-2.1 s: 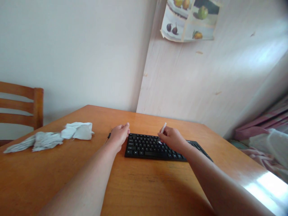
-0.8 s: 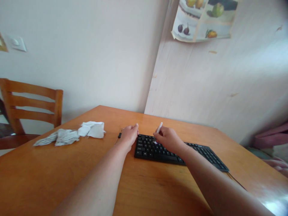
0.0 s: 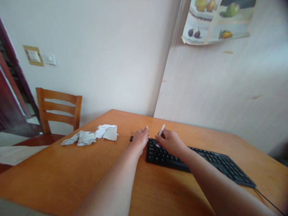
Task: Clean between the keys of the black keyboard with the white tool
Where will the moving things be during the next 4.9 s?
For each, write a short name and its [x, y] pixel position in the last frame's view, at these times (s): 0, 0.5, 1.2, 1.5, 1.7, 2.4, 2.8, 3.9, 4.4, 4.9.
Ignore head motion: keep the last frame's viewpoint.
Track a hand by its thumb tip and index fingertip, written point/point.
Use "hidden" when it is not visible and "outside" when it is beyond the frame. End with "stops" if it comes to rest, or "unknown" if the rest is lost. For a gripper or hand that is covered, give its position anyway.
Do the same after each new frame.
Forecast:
small white cleaning brush: [160, 135] [154, 134] [164, 127] [167, 125] [169, 126] [169, 128] [160, 134] [158, 139] [159, 140] [159, 144]
left hand: [147, 126]/[149, 136] [147, 125]/[149, 136] [155, 128]/[158, 135] [158, 130]/[159, 138] [160, 130]/[161, 138] [146, 125]/[147, 130] [144, 125]/[146, 132] [147, 126]/[149, 134] [148, 127]/[150, 134] [149, 127]/[150, 135]
right hand: [157, 137]/[159, 140] [152, 135]/[154, 140] [157, 126]/[159, 132] [162, 125]/[162, 129] [162, 126]/[162, 129] [162, 128]/[164, 131] [156, 135]/[156, 137] [156, 141]/[156, 144] [157, 145]/[158, 149] [159, 150]/[159, 153]

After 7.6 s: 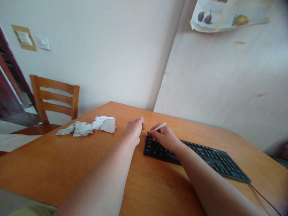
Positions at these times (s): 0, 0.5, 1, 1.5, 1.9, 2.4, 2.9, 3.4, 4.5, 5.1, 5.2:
small white cleaning brush: [157, 129] [159, 127] [155, 129] [153, 131] [150, 134] [148, 140] [151, 143] [167, 120] [162, 124] [160, 125] [160, 126]
left hand: [143, 118]/[144, 123] [142, 118]/[144, 123] [143, 117]/[144, 124] [144, 116]/[146, 125] [144, 116]/[147, 125] [143, 116]/[147, 125] [142, 117]/[147, 125] [158, 117]/[162, 127] [145, 122]/[145, 126] stops
right hand: [151, 131]/[152, 132] [153, 127]/[155, 129] [152, 130]/[153, 132] [150, 133]/[152, 135] [148, 136]/[149, 140] [146, 145]/[145, 151] [148, 146]/[149, 150] [162, 117]/[164, 125] [157, 124]/[158, 126] [156, 128]/[157, 130] [157, 129]/[156, 130]

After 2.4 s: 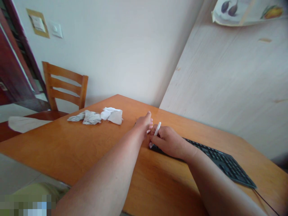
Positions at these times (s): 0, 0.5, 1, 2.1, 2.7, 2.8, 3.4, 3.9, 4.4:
small white cleaning brush: [155, 134] [158, 137] [175, 117] [169, 121] [167, 122] [166, 123] [164, 125] [164, 128] [164, 129]
left hand: [151, 111]/[153, 120] [150, 111]/[153, 120] [168, 113]/[169, 123] [152, 117]/[151, 121] [153, 116]/[152, 123] [152, 116]/[152, 123] [153, 117]/[153, 123] [156, 118]/[155, 124] [157, 118]/[155, 125]
right hand: [153, 139]/[151, 145] [154, 140]/[156, 144] [171, 112]/[172, 121] [164, 120]/[165, 122] [163, 124]/[163, 126] [163, 125]/[163, 125] [163, 129]/[162, 131] [163, 132]/[164, 136] [162, 134]/[164, 138]

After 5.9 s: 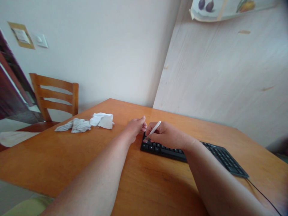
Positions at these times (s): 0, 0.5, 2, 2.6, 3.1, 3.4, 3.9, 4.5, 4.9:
small white cleaning brush: [152, 131] [151, 135] [151, 134] [152, 135] [160, 120] [157, 124] [157, 127] [157, 131] [158, 134]
right hand: [152, 138]/[150, 140] [153, 141]/[150, 144] [151, 139]/[156, 144] [150, 138]/[154, 143] [158, 122]/[157, 125] [155, 126]/[156, 130] [157, 131]/[158, 136] [157, 136]/[160, 142] [158, 139]/[161, 145]

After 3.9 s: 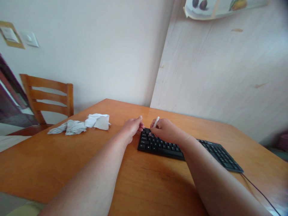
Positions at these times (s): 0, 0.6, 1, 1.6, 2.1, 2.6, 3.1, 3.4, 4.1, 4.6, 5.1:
small white cleaning brush: [154, 127] [154, 131] [155, 133] [152, 135] [159, 119] [168, 110] [172, 107] [168, 108] [159, 117] [159, 118] [161, 114]
left hand: [143, 116]/[143, 125] [143, 116]/[143, 125] [143, 116]/[144, 125] [144, 116]/[143, 125] [148, 116]/[149, 124] [157, 118]/[155, 128] [159, 122]/[156, 118] [155, 119]/[153, 126] [143, 117]/[143, 124] stops
right hand: [154, 131]/[155, 135] [154, 136]/[157, 141] [155, 138]/[158, 145] [153, 141]/[156, 146] [155, 122]/[155, 124] [165, 110]/[165, 113] [166, 106]/[166, 110] [162, 109]/[162, 113] [154, 117]/[157, 120] [155, 120]/[155, 123] [158, 117]/[158, 118]

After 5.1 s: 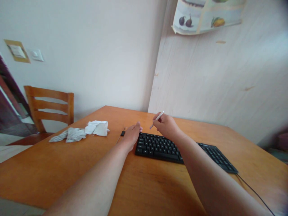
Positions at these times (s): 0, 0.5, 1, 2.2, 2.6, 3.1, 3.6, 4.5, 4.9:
small white cleaning brush: [157, 119] [159, 128] [157, 130] [156, 136] [158, 138] [154, 133] [150, 136] [162, 136] [169, 136]
right hand: [154, 122]/[154, 123] [157, 126]/[158, 130] [153, 130]/[155, 135] [155, 137]/[156, 144] [156, 138]/[161, 147] [152, 133]/[153, 136] [148, 137]/[148, 138] [163, 138]/[162, 140] [171, 138]/[173, 141]

